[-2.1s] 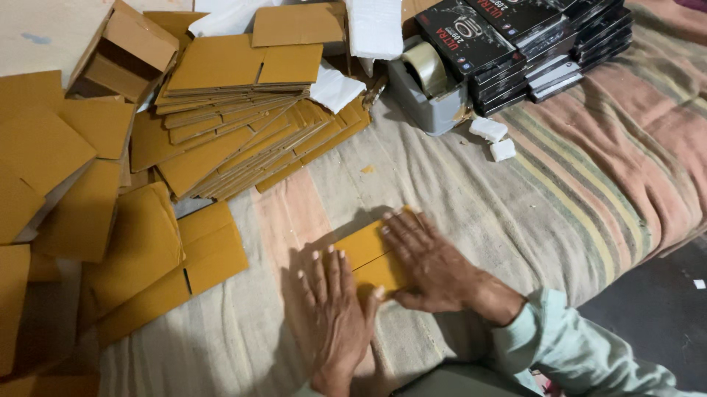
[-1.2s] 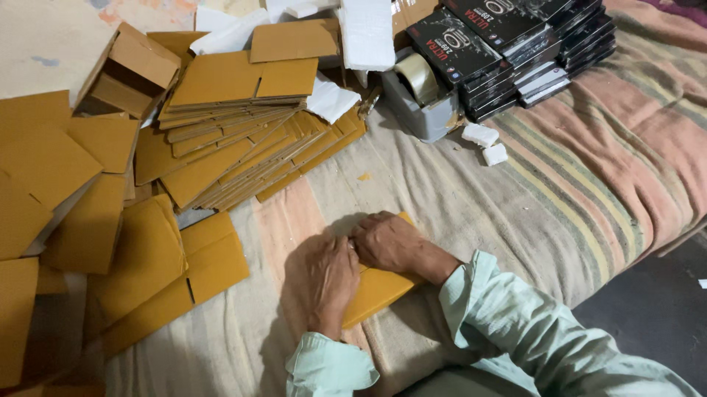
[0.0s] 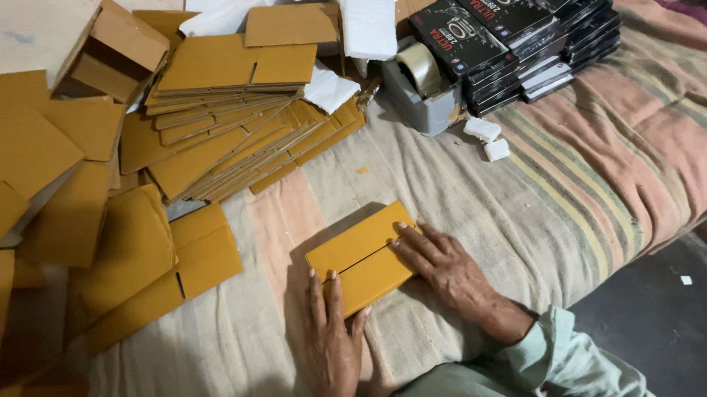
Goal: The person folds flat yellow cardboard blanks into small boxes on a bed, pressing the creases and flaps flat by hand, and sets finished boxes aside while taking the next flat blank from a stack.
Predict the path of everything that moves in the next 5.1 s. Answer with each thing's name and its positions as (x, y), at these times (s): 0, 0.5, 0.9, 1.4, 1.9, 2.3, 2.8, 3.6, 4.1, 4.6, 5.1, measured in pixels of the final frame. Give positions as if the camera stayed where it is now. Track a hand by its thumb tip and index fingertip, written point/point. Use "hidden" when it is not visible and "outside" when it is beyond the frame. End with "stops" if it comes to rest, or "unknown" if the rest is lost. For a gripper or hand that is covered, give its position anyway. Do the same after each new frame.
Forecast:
small yellow cardboard box: (363, 259) (368, 259) (373, 255) (366, 262) (362, 265) (379, 253) (370, 258) (375, 293) (376, 213) hidden hidden
yellow cardboard folding box: (171, 282) (171, 282) (171, 282) (171, 282) (171, 282) (171, 282) (171, 282) (171, 282) (224, 251) (303, 232) (358, 244)
left hand: (368, 310)/(332, 272) (345, 262)/(327, 235) (328, 260)/(318, 235) (327, 258)/(317, 239) (319, 261)/(314, 243) (319, 261)/(315, 242) (326, 250)/(317, 243) (245, 276)/(235, 265) (256, 251)/(268, 243) (365, 249)/(364, 242) (260, 314)/(273, 284)
right hand: (403, 286)/(393, 239) (358, 268)/(355, 223) (330, 264)/(329, 224) (362, 235)/(370, 196) (352, 234)/(351, 202) (324, 260)/(321, 223) (368, 227)/(368, 192) (403, 261)/(405, 215) (427, 202)/(413, 199) (369, 303)/(368, 269) (436, 226)/(427, 215)

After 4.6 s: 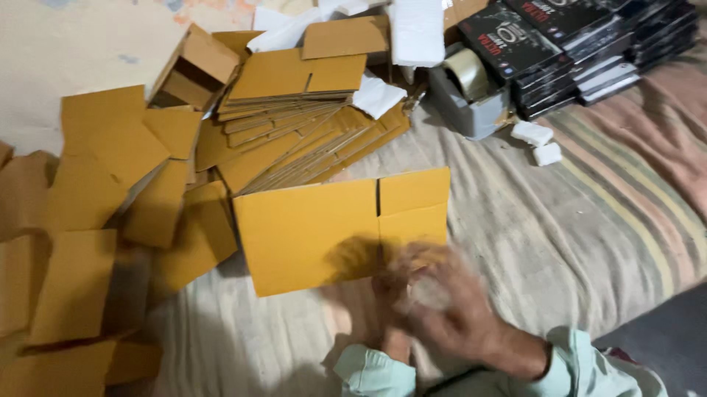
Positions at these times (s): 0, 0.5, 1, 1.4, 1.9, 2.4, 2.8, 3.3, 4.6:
yellow cardboard folding box: (345, 229) (395, 243) (397, 263) (397, 264) (397, 271) (401, 273) (398, 271) (390, 275) (391, 275)
left hand: (404, 251)/(403, 245) (302, 305)/(315, 278) (302, 293)/(324, 273) (348, 255)/(337, 222) (313, 286)/(339, 241) (329, 276)/(344, 252) (342, 277)/(344, 252) (344, 281)/(339, 252) (377, 243)/(371, 244)
right hand: (404, 300)/(405, 267) (477, 231)/(469, 220) (439, 231)/(436, 189) (427, 226)/(417, 227) (460, 198)/(418, 223) (441, 187)/(405, 202) (383, 292)/(381, 235) (399, 262)/(405, 215) (388, 253)/(404, 247)

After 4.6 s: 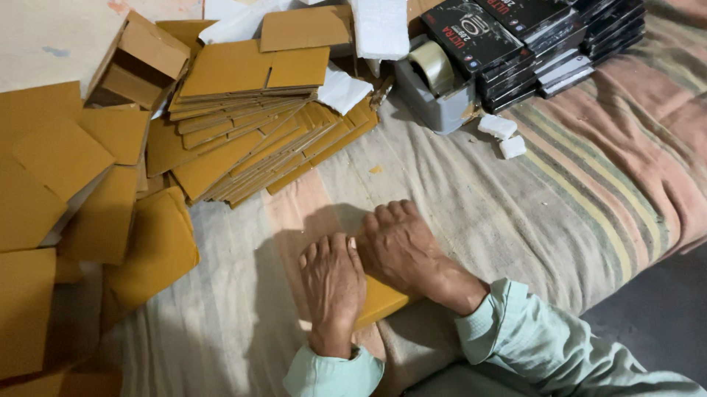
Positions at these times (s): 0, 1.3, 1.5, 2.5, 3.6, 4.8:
left hand: (351, 242)/(345, 244) (381, 322)/(336, 262) (379, 324)/(332, 263) (356, 264)/(340, 242) (352, 244)/(345, 248) (353, 245)/(348, 246)
right hand: (363, 252)/(378, 245) (400, 287)/(379, 237) (417, 279)/(396, 231) (381, 261)/(379, 221) (367, 251)/(380, 243) (357, 256)/(369, 242)

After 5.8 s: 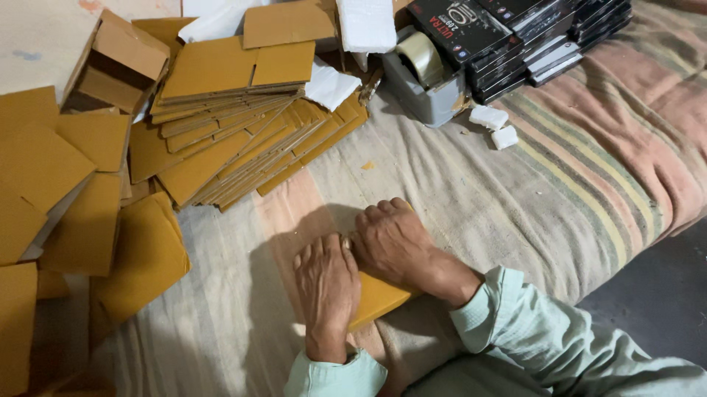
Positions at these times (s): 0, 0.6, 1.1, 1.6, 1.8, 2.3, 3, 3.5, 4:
left hand: (346, 245)/(339, 245) (348, 245)/(341, 243) (348, 246)/(341, 238) (346, 243)/(337, 247) (349, 245)/(339, 242) (345, 259)/(334, 230) (367, 320)/(329, 279) (320, 288)/(319, 276) (340, 305)/(316, 267)
right hand: (353, 246)/(374, 239) (348, 248)/(362, 236) (344, 251)/(357, 240) (353, 252)/(373, 243) (346, 249)/(360, 236) (355, 259)/(351, 223) (411, 308)/(398, 235) (407, 248)/(405, 228) (427, 269)/(395, 233)

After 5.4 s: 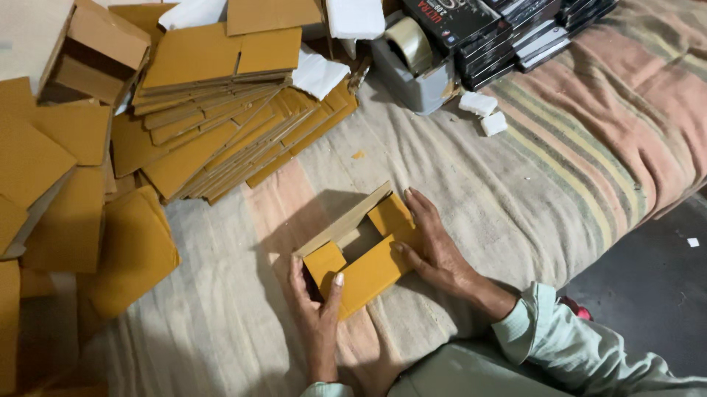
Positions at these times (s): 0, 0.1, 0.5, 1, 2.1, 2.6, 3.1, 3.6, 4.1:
left hand: (336, 280)/(294, 260) (334, 276)/(305, 257) (288, 313)/(279, 257) (323, 282)/(310, 251) (331, 255)/(309, 231) (357, 229)/(345, 225) (372, 219)/(359, 216) (332, 232)/(324, 227) (337, 225)/(333, 233)
right hand: (398, 248)/(406, 194) (400, 240)/(412, 186) (320, 275)/(313, 223) (350, 236)/(354, 224) (370, 228)/(374, 196) (379, 224)/(380, 193) (377, 223)/(379, 195) (381, 220)/(381, 197) (348, 230)/(362, 224)

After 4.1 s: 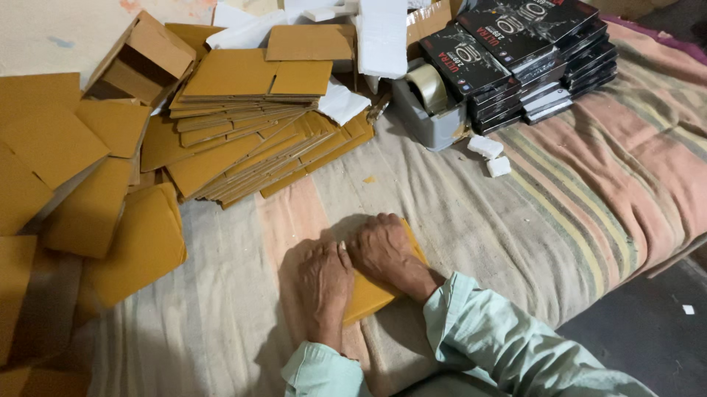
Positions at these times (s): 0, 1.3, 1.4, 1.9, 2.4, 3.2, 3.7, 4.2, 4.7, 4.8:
left hand: (339, 245)/(333, 253) (338, 248)/(334, 251) (348, 249)/(348, 246) (356, 243)/(355, 245) (357, 247)/(355, 249) (302, 243)/(318, 241) (318, 251)/(318, 256) (313, 252)/(311, 254) stops
right hand: (349, 251)/(363, 247) (365, 239)/(372, 236) (361, 242)/(368, 238) (360, 241)/(371, 239) (361, 242)/(372, 239) (319, 262)/(321, 254) (372, 239)/(373, 234) (324, 262)/(331, 254) (322, 265)/(333, 261) (311, 262)/(328, 261)

